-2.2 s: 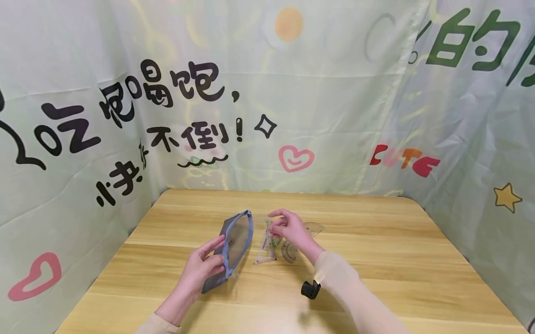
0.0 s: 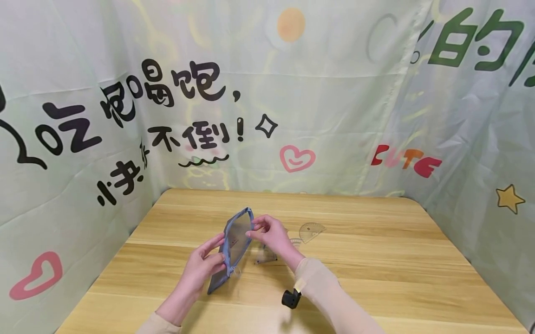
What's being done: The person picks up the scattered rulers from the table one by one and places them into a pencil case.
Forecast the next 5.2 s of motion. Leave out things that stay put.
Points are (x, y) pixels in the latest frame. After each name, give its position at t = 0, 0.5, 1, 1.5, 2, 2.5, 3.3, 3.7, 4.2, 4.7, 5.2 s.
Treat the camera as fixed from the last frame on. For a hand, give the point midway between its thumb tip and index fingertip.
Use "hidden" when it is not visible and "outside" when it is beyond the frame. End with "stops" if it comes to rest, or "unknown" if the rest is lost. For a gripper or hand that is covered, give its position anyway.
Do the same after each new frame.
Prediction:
right hand: (254, 229) (255, 228) (258, 225) (263, 225) (268, 226) (273, 227) (281, 232) (286, 234) (287, 236) (290, 238) (291, 243)

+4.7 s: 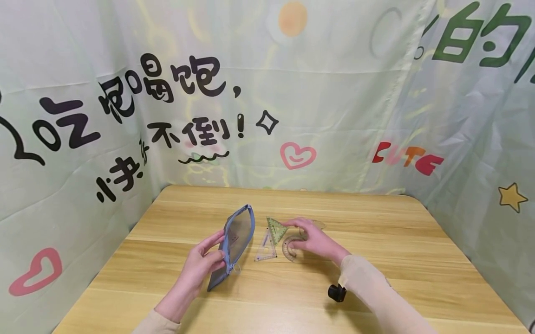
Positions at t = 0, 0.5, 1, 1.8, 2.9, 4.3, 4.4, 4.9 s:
right hand: (290, 236) (292, 241) (294, 243) stops

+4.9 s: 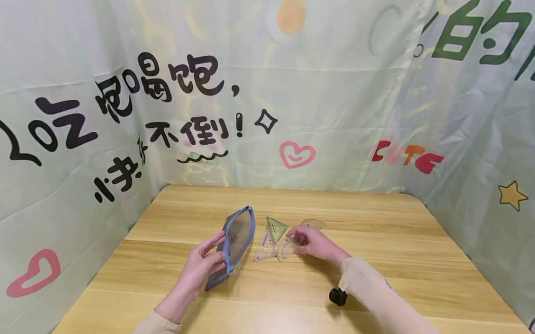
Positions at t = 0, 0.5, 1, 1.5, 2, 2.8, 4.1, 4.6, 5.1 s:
clear protractor with cut-out arc: (287, 248) (286, 246) (286, 246) (286, 246) (286, 246) (287, 245) (288, 235) (284, 230) (281, 225)
right hand: (295, 246) (296, 245) (296, 244) (296, 244) (296, 245) (299, 243) (301, 232) (299, 228) (296, 222)

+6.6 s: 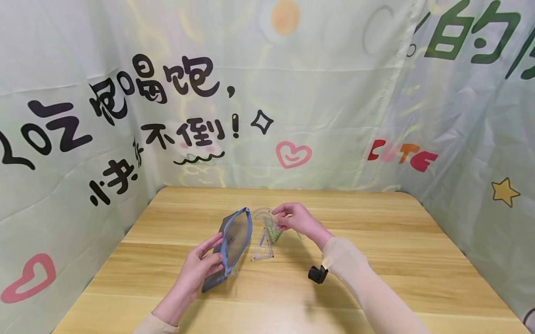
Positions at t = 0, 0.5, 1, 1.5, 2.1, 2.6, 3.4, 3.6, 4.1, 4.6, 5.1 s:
clear protractor with cut-out arc: (266, 220) (260, 220) (256, 221) (250, 223) (243, 225) (240, 227) (236, 228) (236, 228) (235, 228) stops
right hand: (278, 218) (272, 218) (269, 217) (261, 219) (256, 219) (253, 221) (254, 220) (257, 219) (262, 216) (273, 212) (286, 209)

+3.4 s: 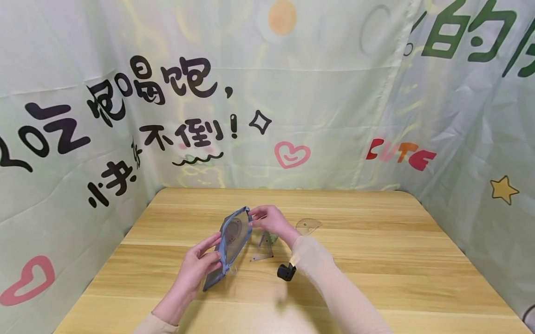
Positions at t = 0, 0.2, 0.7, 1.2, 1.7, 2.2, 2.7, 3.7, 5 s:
right hand: (253, 220) (256, 219) (261, 216) (272, 212) (285, 209) (294, 212) (301, 214) (308, 220) (311, 226)

